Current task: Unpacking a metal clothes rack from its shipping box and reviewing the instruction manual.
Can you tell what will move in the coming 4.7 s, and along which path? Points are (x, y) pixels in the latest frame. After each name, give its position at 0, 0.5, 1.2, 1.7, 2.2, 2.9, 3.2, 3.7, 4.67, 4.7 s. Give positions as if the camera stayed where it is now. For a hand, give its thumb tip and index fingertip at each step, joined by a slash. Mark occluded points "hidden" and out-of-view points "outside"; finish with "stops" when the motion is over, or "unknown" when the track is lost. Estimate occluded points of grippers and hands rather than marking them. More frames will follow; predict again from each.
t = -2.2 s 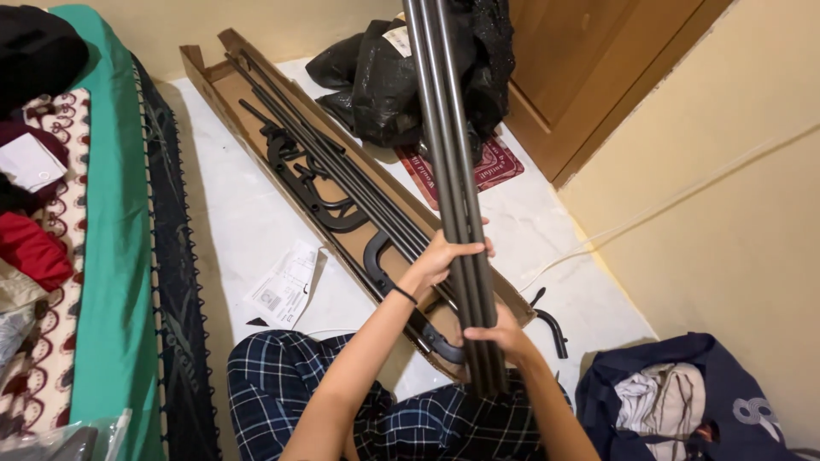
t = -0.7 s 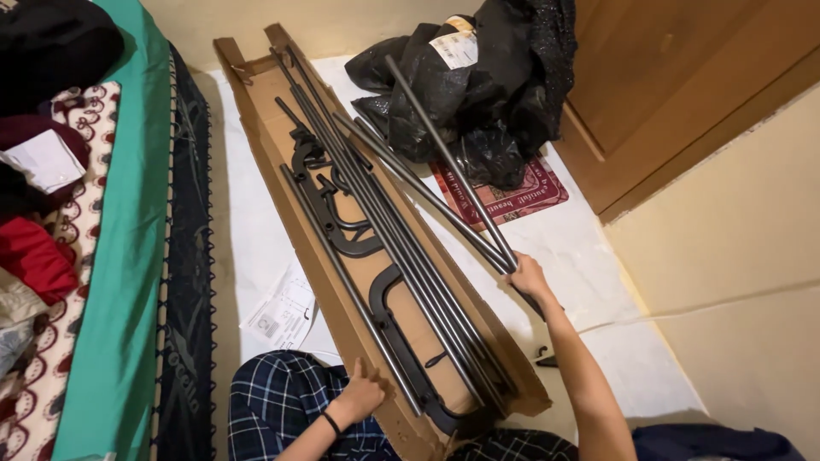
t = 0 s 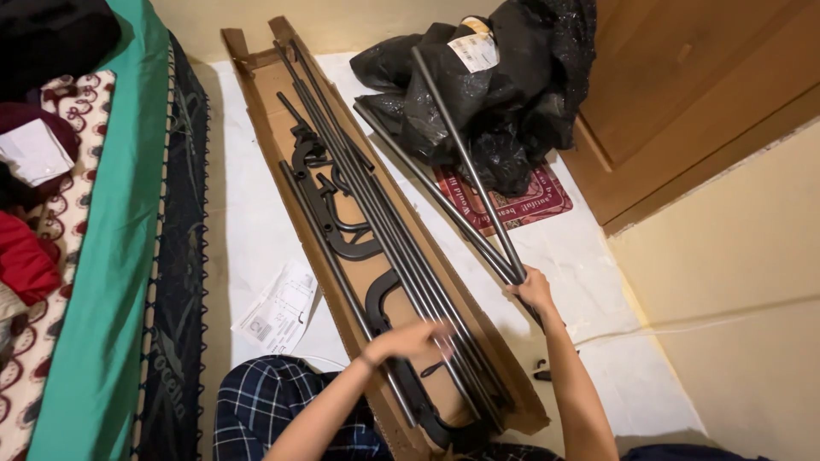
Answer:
bundle of dark metal tubes: (451, 211) (446, 217) (440, 225) (437, 218) stops
single dark metal tube: hidden hidden hidden hidden hidden hidden hidden (412, 246) (432, 244) (435, 239)
left hand: (450, 354)/(454, 342) (471, 234)/(458, 249) (457, 235)/(458, 248) (483, 227)/(483, 236) (434, 315)/(431, 312) (439, 337)/(461, 319) (433, 339)/(457, 318) (426, 344)/(452, 318) stops
right hand: (506, 289)/(510, 273) (488, 293)/(494, 274) (485, 289)/(481, 268) (486, 283)/(484, 267) (486, 290)/(483, 268) (516, 298)/(519, 292) (486, 359)/(490, 351) (478, 331)/(482, 329) (501, 338)/(500, 334) (507, 343)/(506, 338)

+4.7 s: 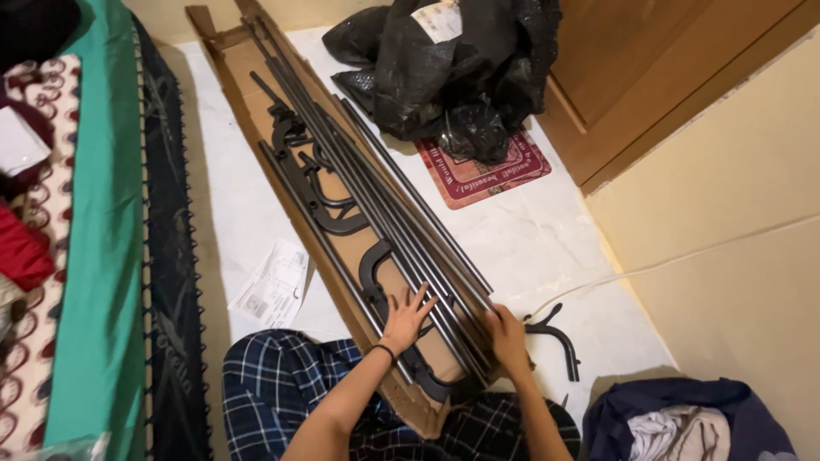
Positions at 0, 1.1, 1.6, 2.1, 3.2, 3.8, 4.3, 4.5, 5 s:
single dark metal tube: (413, 215) (418, 173) (419, 175) (420, 175) (414, 193) (414, 193) hidden hidden hidden
short dark metal tube pair: hidden hidden hidden hidden (398, 232) (388, 216) (427, 190) (427, 196) (433, 195)
right hand: (491, 311)/(489, 306) (477, 245)/(480, 244) (473, 254)/(480, 244) (486, 263)/(493, 254) (467, 325)/(466, 319) (483, 328)/(491, 311) (501, 267)/(507, 257) (487, 260)/(492, 250) (476, 240)/(481, 231)

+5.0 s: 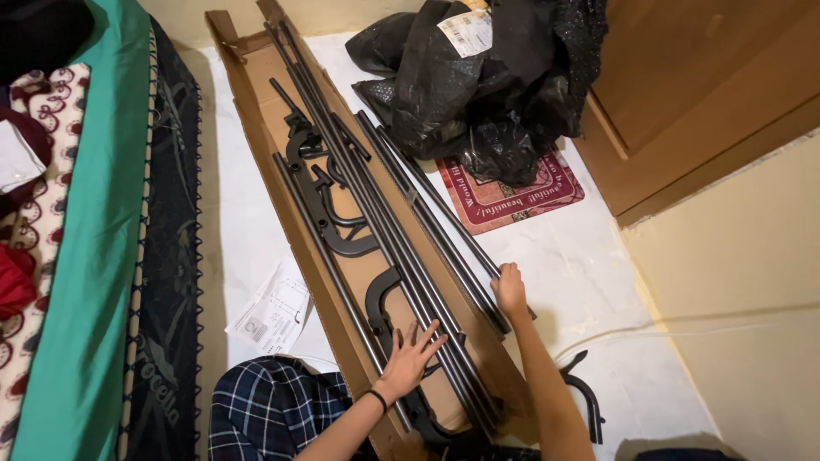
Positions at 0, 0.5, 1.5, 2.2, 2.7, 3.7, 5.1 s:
short dark metal tube pair: (451, 220) (448, 221) (437, 209) stops
black plastic wrapping bag: (484, 79) (484, 79) (482, 68) (514, 60) (495, 54) (470, 78) (470, 78)
left hand: (417, 364)/(447, 333) (429, 364)/(452, 333) (256, 275)/(248, 264) (297, 268)/(274, 242) (289, 258)/(267, 236) (356, 322)/(359, 309) (357, 337)/(362, 325)
right hand: (493, 277)/(499, 268) (484, 278)/(494, 266) (424, 158)/(411, 133) (446, 106)/(466, 90) (430, 137)/(438, 118) (418, 323)/(438, 301) (434, 307)/(441, 308)

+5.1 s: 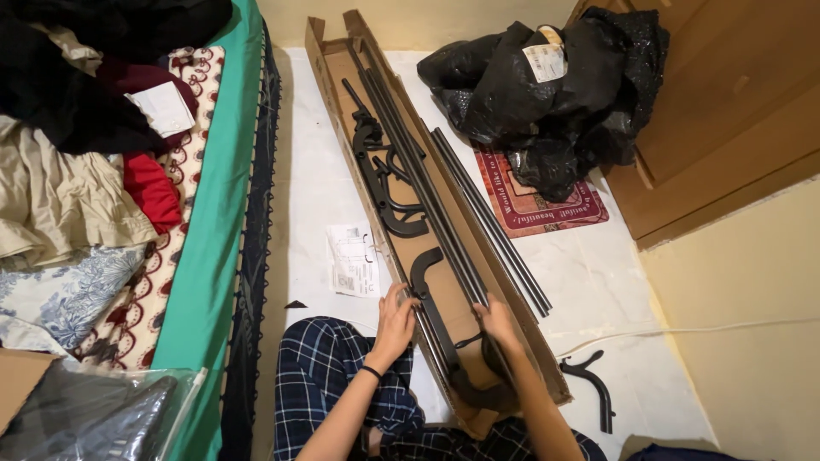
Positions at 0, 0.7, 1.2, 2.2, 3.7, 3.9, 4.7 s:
long dark metal tube pair: (429, 205) (456, 193) (479, 216) (545, 231) (498, 223) (495, 223) (492, 218)
left hand: (411, 312)/(417, 303) (464, 236)/(451, 226) (493, 228)/(494, 220) (533, 282)/(531, 275) outside/(445, 435) (420, 453)/(428, 445) (474, 432)/(484, 424)
right hand: (474, 302)/(480, 304) (516, 339)/(520, 347) (536, 360)/(532, 357) (573, 355)/(574, 360) (521, 282)/(524, 287) (518, 280)/(523, 281) (512, 276)/(516, 277)

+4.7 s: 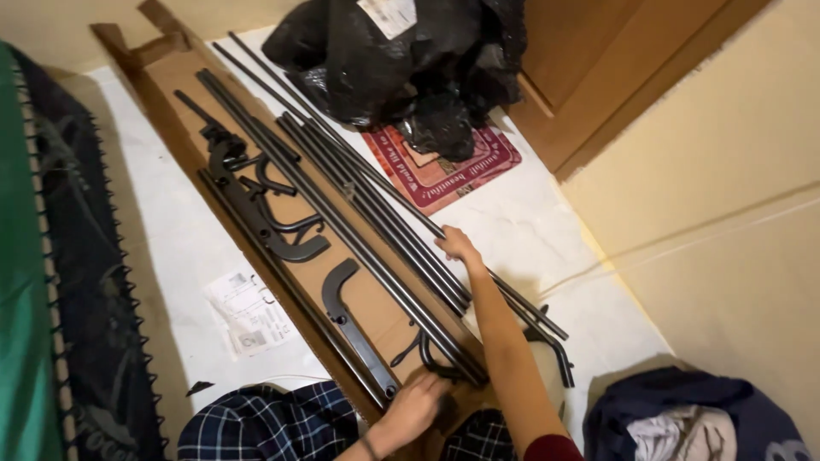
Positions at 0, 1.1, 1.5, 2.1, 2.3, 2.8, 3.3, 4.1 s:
long dark metal tube pair: (391, 192) (372, 239) stops
white cable: (596, 271) (543, 304) (559, 334) (580, 383) (558, 411) (602, 414) (631, 395) (584, 454)
right hand: (434, 241)/(439, 240) (510, 299)/(502, 290) (543, 305)/(543, 308) (563, 345)/(565, 344) (533, 361)/(540, 361) (585, 379)/(586, 368) (628, 363)/(634, 379) (482, 392)/(493, 371)

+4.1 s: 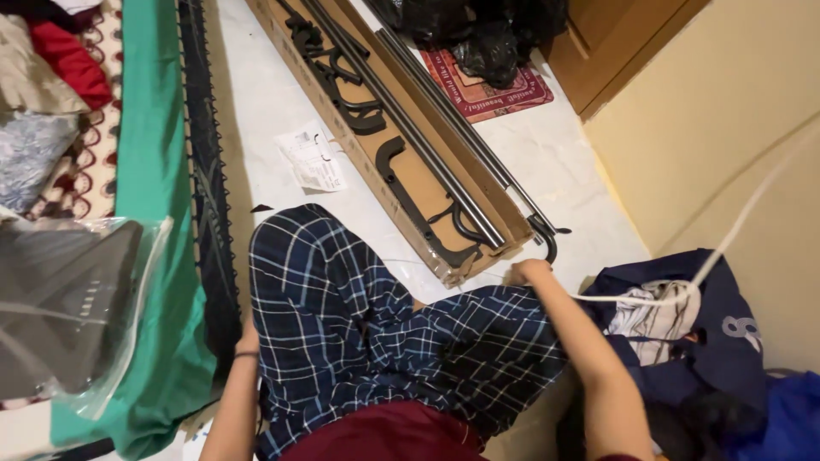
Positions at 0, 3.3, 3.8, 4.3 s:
left hand: (276, 295)/(269, 276) (279, 223)/(263, 208) (404, 205)/(400, 188) (428, 265)/(423, 257)

